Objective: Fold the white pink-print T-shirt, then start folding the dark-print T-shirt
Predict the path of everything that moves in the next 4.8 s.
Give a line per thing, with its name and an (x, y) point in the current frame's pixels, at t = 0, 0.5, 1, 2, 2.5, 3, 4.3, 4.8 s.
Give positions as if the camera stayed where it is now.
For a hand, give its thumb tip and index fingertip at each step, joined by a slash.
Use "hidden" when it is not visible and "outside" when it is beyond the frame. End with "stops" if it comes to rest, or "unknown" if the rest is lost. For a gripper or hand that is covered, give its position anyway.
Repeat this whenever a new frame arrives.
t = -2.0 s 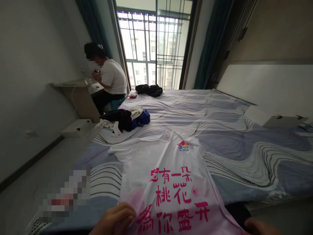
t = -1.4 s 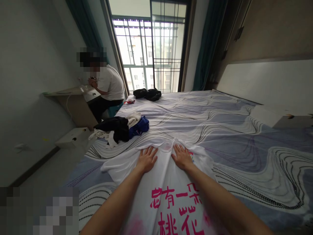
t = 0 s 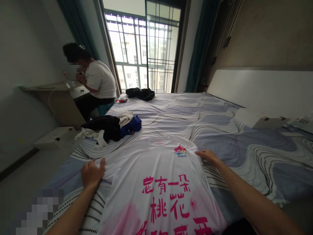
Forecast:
white T-shirt with pink print: (169, 206) (167, 204) (167, 203) (164, 199) (164, 198) (166, 193) (167, 188) (167, 194)
left hand: (105, 158)/(97, 159) (93, 165)/(91, 166) (95, 164)/(95, 166) (137, 146)/(136, 140) (137, 134)/(137, 134) (140, 134)/(140, 133) outside unknown
right hand: (196, 151)/(200, 154) (212, 142)/(212, 144) unknown

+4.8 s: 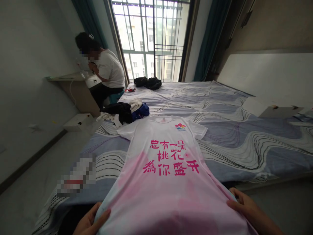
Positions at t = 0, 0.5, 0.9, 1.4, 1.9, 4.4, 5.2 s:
white T-shirt with pink print: (170, 164) (170, 165) (166, 165) (166, 165) (164, 162) stops
right hand: (226, 200)/(228, 201) (201, 186)/(199, 177) (159, 150)/(160, 142) unknown

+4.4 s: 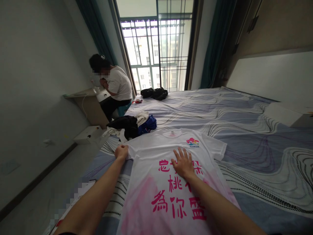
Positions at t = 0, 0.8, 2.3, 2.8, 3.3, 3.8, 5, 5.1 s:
left hand: (128, 146)/(126, 149) (139, 159)/(140, 157) (136, 163)/(139, 163) (140, 159)/(144, 156) (141, 159)/(144, 156) (142, 159)/(144, 155) (151, 161)/(151, 153) (155, 156)/(153, 151)
right hand: (172, 160)/(174, 150) (173, 161)/(174, 151) (150, 137)/(153, 137) (137, 143)/(142, 137) (183, 149)/(183, 142) (217, 145)/(222, 145) (185, 154)/(185, 146) (186, 153)/(185, 145)

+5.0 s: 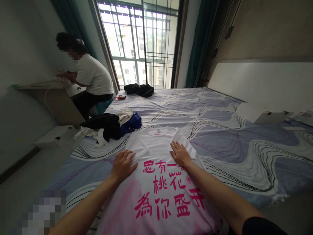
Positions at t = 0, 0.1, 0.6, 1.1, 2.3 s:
left hand: (135, 162)/(135, 153) (139, 156)/(138, 151) (148, 147)/(149, 143) (143, 143)/(141, 136) (150, 134)/(148, 128)
right hand: (171, 152)/(170, 144) (171, 151)/(170, 143) (169, 152)/(169, 143) (169, 136)/(170, 131) (173, 141)/(175, 135)

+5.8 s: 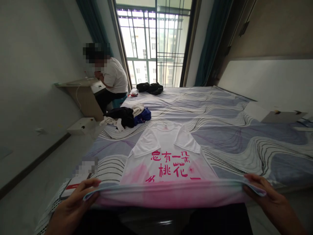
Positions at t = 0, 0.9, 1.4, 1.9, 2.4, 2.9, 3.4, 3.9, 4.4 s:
white T-shirt with pink print: (172, 178) (165, 153) (164, 149) (165, 146) (165, 142) (165, 155) (164, 161) stops
left hand: (101, 186)/(100, 184) (137, 126)/(134, 131) (139, 121)/(137, 126) (135, 130)/(134, 130) (131, 152)/(128, 156) (121, 168)/(114, 178) (161, 152)/(160, 145) (141, 134)/(139, 130) (135, 132)/(135, 133)
right hand: (239, 180)/(238, 171) (193, 128)/(195, 133) (190, 123)/(192, 128) (197, 130)/(196, 129) (203, 153)/(204, 155) (213, 167)/(213, 165) (163, 153)/(165, 145) (184, 134)/(186, 130) (194, 131)/(195, 133)

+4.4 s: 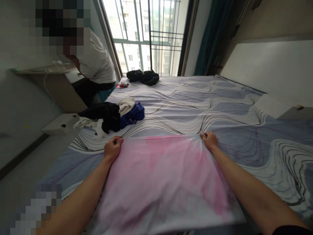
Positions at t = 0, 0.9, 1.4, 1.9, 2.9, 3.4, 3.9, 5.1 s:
white T-shirt with pink print: (163, 179) (165, 184) (165, 184) (165, 184) (165, 184) (163, 181) (164, 168) (163, 164)
left hand: (123, 139)/(122, 140) (144, 155)/(144, 145) (101, 209)/(103, 189) outside/(141, 215) outside (88, 198)/(95, 190) (114, 156)/(114, 154) (131, 153)/(131, 144)
right hand: (201, 135)/(202, 136) (183, 152)/(186, 142) (224, 187)/(219, 170) outside/(185, 204) (248, 223)/(226, 209) (234, 182)/(229, 182) (207, 150)/(205, 151) (185, 149)/(188, 140)

